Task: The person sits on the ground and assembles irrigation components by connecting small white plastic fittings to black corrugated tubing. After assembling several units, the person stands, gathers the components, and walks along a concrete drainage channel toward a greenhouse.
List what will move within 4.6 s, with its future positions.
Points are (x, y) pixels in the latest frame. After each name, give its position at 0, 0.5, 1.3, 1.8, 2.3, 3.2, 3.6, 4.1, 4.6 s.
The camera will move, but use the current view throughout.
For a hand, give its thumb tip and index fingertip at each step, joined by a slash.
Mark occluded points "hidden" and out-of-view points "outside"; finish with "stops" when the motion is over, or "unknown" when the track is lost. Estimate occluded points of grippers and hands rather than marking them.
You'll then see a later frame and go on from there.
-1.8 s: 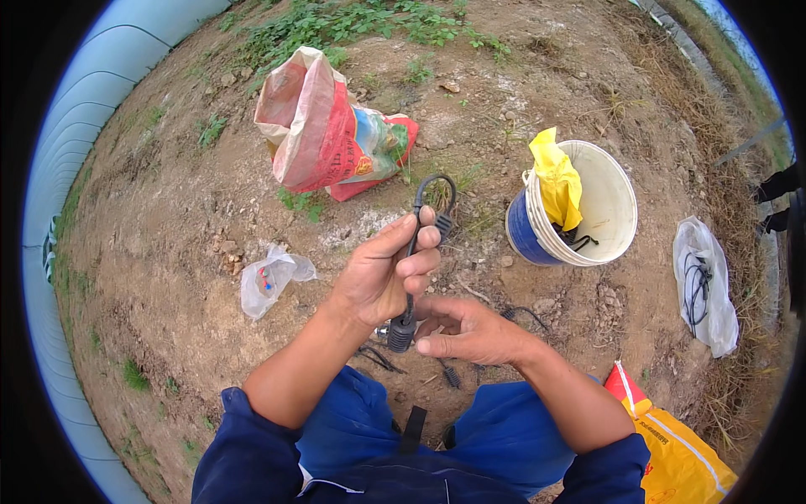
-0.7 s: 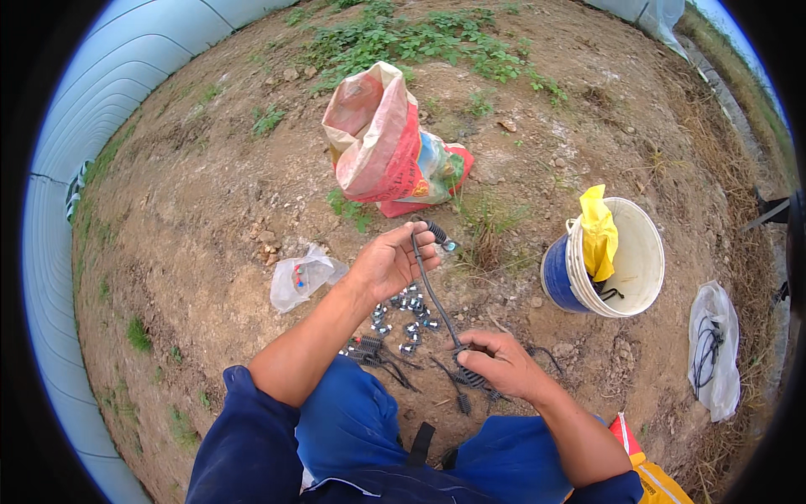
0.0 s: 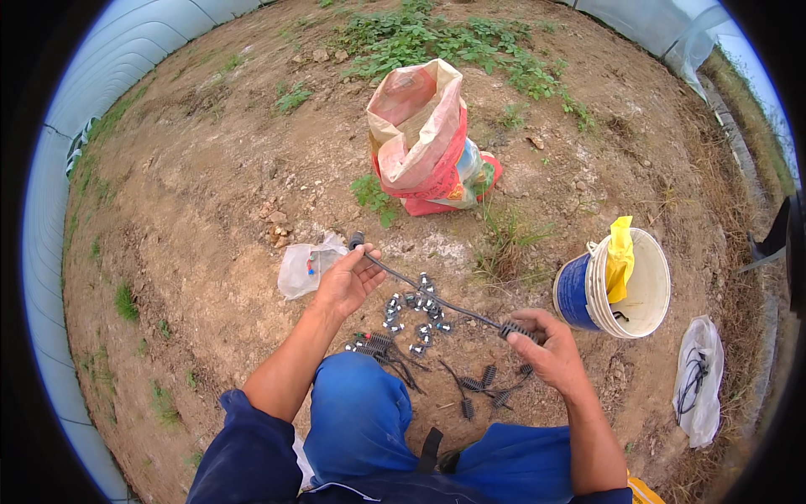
black tube with ribbed weight and sprinkler head: (519, 333) (583, 244) (462, 220) (259, 277) (374, 324) hidden hidden hidden hidden
black tube with ribbed weight: (489, 375) (489, 375) (489, 375) (489, 375) (506, 353) (662, 289) (661, 296) (636, 303) (561, 314)
left hand: (359, 246)/(369, 247) (437, 267)/(447, 279) (471, 268)/(468, 223) (270, 294)/(262, 279) (375, 336)/(368, 322) (515, 319)/(521, 331) (523, 313)/(528, 332) (521, 310)/(522, 330) (515, 281)/(517, 285)
right hand: (510, 339)/(514, 317) (577, 266)/(615, 208) (500, 255)/(520, 212) (485, 371)/(501, 372) (488, 355)/(499, 353) (574, 275)/(568, 274) (566, 279)/(562, 275) (545, 292)/(542, 282) (551, 283)/(556, 277)

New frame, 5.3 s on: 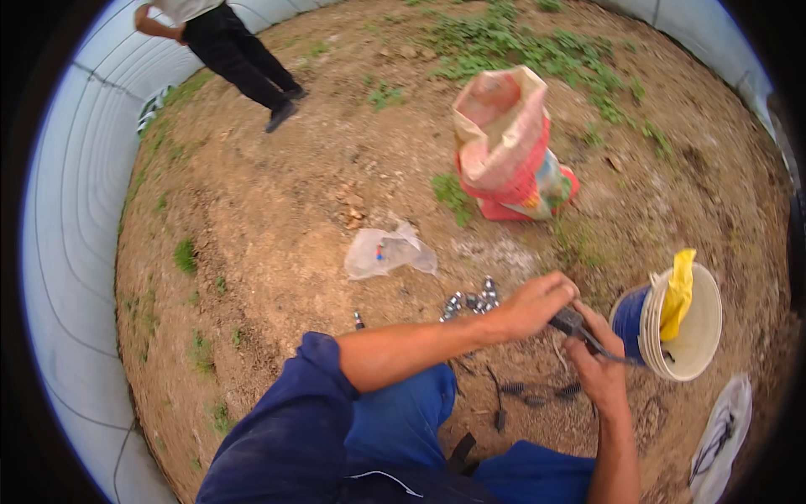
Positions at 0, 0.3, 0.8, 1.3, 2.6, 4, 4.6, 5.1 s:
black tube with ribbed weight: (569, 323) (569, 346) (585, 339) (580, 354) (601, 358) (561, 365) (544, 367) (543, 363)
small white and gray fitting: hidden hidden hidden (448, 302) (539, 322) (531, 347) stops
left hand: (569, 289)/(573, 292) (557, 321)/(567, 305) (444, 311)/(442, 305) (444, 330)/(447, 321) (531, 319)/(539, 311) (553, 316)/(531, 334) (549, 314)/(526, 326) (549, 313)/(529, 326)
right hand: (569, 340)/(577, 309) (563, 337)/(540, 325) (569, 354)/(560, 339) (562, 362)/(554, 354) (561, 360)/(575, 317) (532, 363)/(549, 351) (544, 341)/(536, 351) (548, 335)/(531, 346)

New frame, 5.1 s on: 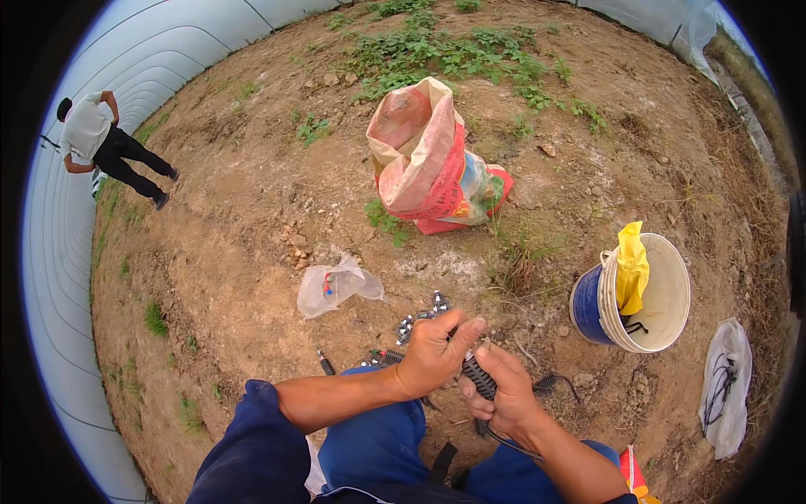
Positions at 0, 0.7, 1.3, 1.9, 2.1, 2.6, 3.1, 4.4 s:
black tube with ribbed weight: (479, 375) (480, 377) (479, 378) (476, 376) (465, 366) (394, 358) stops
black tube with ribbed weight: (483, 390) (483, 390) (483, 390) (483, 390) (483, 390) (483, 390) (478, 387) (519, 376)
small white and gray fitting: (467, 355) (468, 359) (467, 364) (465, 361) (448, 348) (376, 352) (377, 352) hidden
left hand: (480, 324)/(464, 340) (485, 336)/(464, 343) (481, 338)/(463, 348) (483, 333)/(460, 343) (469, 325)/(455, 333) (375, 346)/(364, 356) (379, 340)/(372, 333) (398, 329)/(397, 313)
right hand: (483, 346)/(469, 359) (487, 346)/(468, 361) (486, 346)/(468, 362) (484, 344)/(464, 359) (483, 337)/(456, 353) (494, 397)/(497, 388) (484, 398)/(485, 387) (533, 388)/(521, 364)

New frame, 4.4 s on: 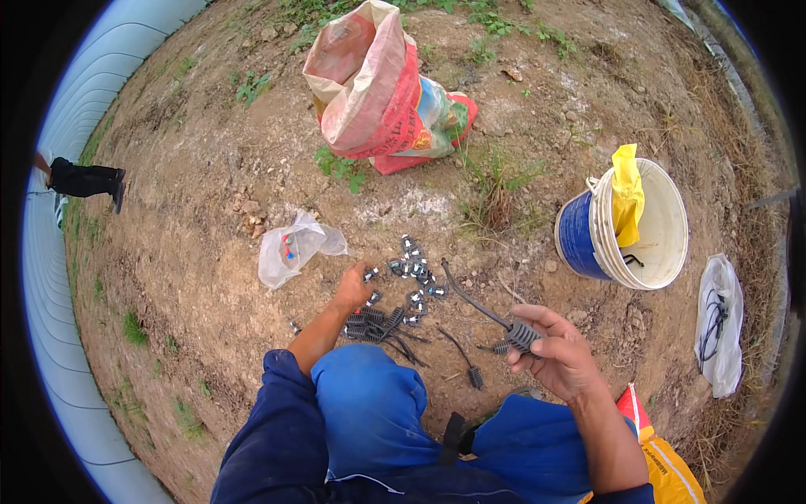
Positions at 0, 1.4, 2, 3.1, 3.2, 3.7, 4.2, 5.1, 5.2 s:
black tube with ribbed weight: (521, 335) (548, 298) (567, 295) (570, 305) (571, 305) (567, 320) (554, 325) (521, 338) (517, 336)
small white and gray fitting: (370, 275) (494, 271) (514, 289) (516, 255) (512, 254) (504, 301) (499, 297) (504, 326) (503, 325)
left hand: (371, 283)/(367, 266) (522, 282)/(520, 258) (523, 303)/(526, 274) (511, 270)/(528, 229) (511, 271)/(527, 229) (499, 315)/(495, 292) (500, 307)/(502, 296) (512, 292)/(482, 308) (510, 287)/(481, 304)
right hand: (535, 342)/(516, 313) (540, 318)/(542, 272) (560, 312)/(547, 272) (565, 325)/(559, 280) (565, 324)/(559, 280) (555, 338)/(549, 293) (544, 342)/(542, 297) (501, 348)/(510, 320) (500, 342)/(505, 321)

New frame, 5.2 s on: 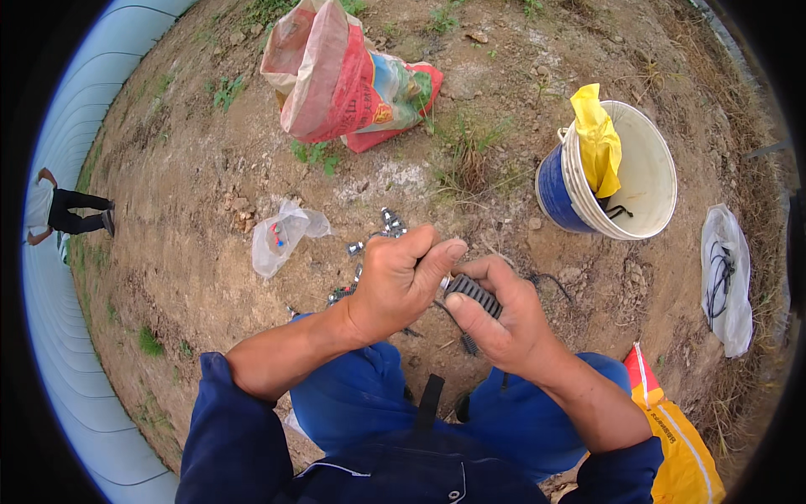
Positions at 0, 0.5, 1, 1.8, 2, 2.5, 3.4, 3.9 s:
black tube with ribbed weight: (472, 295) (433, 286) (351, 293) hidden hidden hidden hidden hidden
black tube with ribbed weight: (469, 344) (469, 344) (469, 344) (498, 341) (502, 330) (510, 321) (510, 275) (511, 266)
small white and gray fitting: (443, 282) (400, 277) (331, 288) hidden hidden hidden hidden hidden
small white and gray fitting with red center: hidden hidden hidden hidden hidden hidden (412, 241) (395, 214)
left hand: (457, 244)/(430, 264) (410, 237)/(385, 261) (335, 269)/(330, 286) (404, 278)/(395, 268) (412, 293)/(407, 277) (405, 274)/(401, 268) (398, 227)/(413, 229) (376, 200)/(394, 191)
right hand: (450, 302)/(459, 280) (407, 291)/(410, 273) (466, 324)/(480, 316) (501, 332)/(495, 317) (510, 320)/(501, 301) (526, 306)/(508, 285) (531, 293)/(528, 249) (524, 277)/(529, 242)

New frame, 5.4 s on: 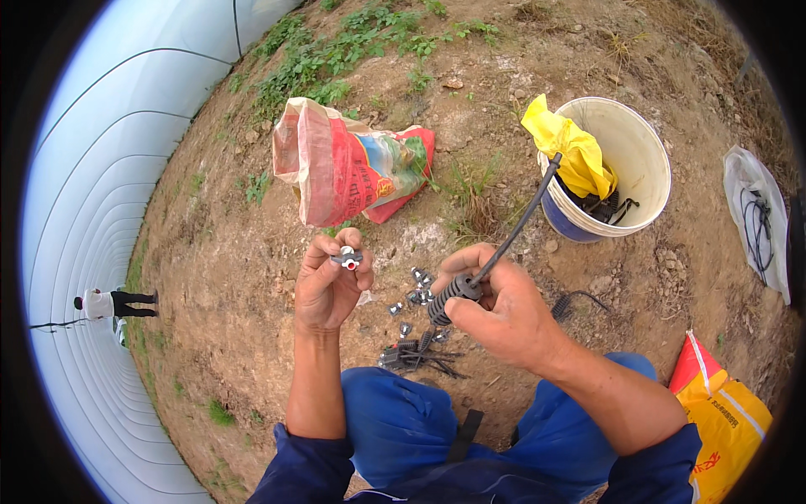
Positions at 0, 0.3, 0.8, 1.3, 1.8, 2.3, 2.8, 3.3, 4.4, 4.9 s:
black tube with ribbed weight: (453, 300) (461, 308) (447, 302) (443, 295) (443, 296) (463, 278) (491, 276) (530, 302) (503, 309) (501, 300)
small white and gray fitting with red center: (348, 258) (353, 261) (401, 280) (404, 279) (406, 281) (414, 270) (434, 290) (476, 342) (467, 336) (467, 336)
left hand: (332, 265)/(333, 247) (336, 264)/(345, 245) (379, 273)/(397, 259) (386, 276)/(408, 258) (384, 270)/(403, 267) (390, 252)/(419, 260) (434, 288)/(439, 291) (473, 342)/(473, 334) (441, 285)/(448, 287) (445, 266)/(470, 284)
right hand: (453, 304)/(450, 271) (447, 316)/(446, 298) (420, 302)/(418, 274) (414, 296)/(410, 266) (415, 298)/(414, 272) (431, 280)/(433, 265) (458, 275)/(462, 268) (503, 306)/(507, 302) (468, 277)/(467, 276) (470, 258)/(471, 266)

